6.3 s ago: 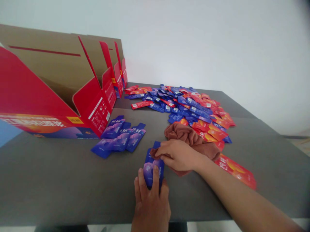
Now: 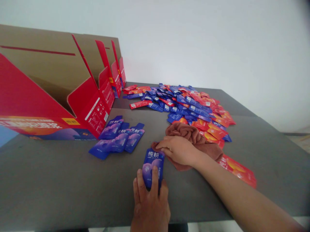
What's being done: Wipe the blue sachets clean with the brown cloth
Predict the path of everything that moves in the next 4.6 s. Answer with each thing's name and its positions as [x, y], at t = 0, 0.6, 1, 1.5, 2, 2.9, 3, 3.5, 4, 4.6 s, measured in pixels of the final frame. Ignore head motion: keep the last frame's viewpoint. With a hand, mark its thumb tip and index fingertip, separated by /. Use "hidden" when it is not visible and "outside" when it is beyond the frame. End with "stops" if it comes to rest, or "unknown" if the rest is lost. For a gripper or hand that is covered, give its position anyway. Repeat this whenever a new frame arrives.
brown cloth: [190, 139] [185, 141] [189, 140] [189, 140] [184, 142] [186, 141] [188, 139] [185, 142] [189, 140] [189, 139]
right hand: [161, 150]/[155, 150] [158, 158]/[152, 158] [160, 152]/[155, 152] [161, 150]/[156, 150] [159, 164]/[151, 166] [160, 156]/[153, 157] [161, 152]/[155, 152] [160, 165]/[152, 167] [161, 156]/[155, 157] [161, 150]/[156, 150]

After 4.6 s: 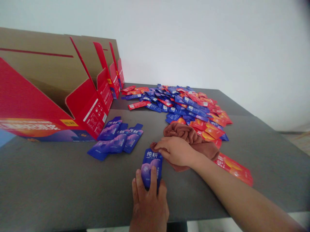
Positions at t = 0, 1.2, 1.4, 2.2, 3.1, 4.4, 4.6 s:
right hand: [160, 150]/[155, 151] [157, 165]/[150, 166] [158, 152]/[153, 152] [159, 150]/[155, 150] [158, 155]/[152, 155] stops

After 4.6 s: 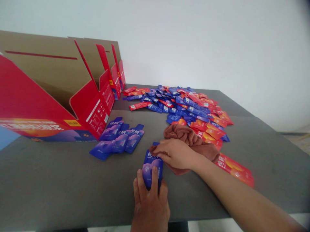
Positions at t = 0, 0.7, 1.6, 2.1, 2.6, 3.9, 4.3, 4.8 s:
right hand: [158, 155]/[154, 155] [159, 152]/[155, 152] [158, 164]/[152, 165] [159, 154]/[154, 154] [157, 168]/[152, 168] [159, 157]/[154, 157] [157, 161]/[152, 162] [157, 166]/[152, 167]

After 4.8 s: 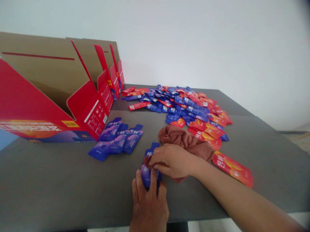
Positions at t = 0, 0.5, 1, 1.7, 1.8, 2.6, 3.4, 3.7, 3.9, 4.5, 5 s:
right hand: [156, 167]/[151, 168] [158, 153]/[154, 153] [156, 158]/[151, 158] [155, 161]/[150, 162] [156, 157]/[151, 157] [157, 154]/[152, 153] [156, 160]/[151, 160] [157, 157]/[152, 157] [156, 168]/[150, 169] [157, 159]/[152, 159] [157, 157]/[152, 157]

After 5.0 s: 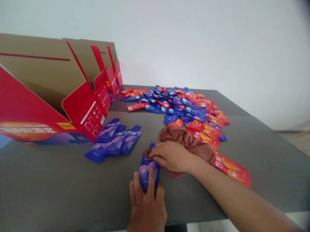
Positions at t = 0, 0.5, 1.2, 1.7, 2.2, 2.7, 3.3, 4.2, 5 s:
right hand: [155, 159]/[150, 159] [153, 172]/[147, 172] [154, 169]/[148, 170] [155, 160]/[150, 160] [155, 160]/[150, 160] [154, 168]/[149, 169] [155, 159]/[151, 159] [154, 166]/[149, 166] [155, 162]/[150, 162]

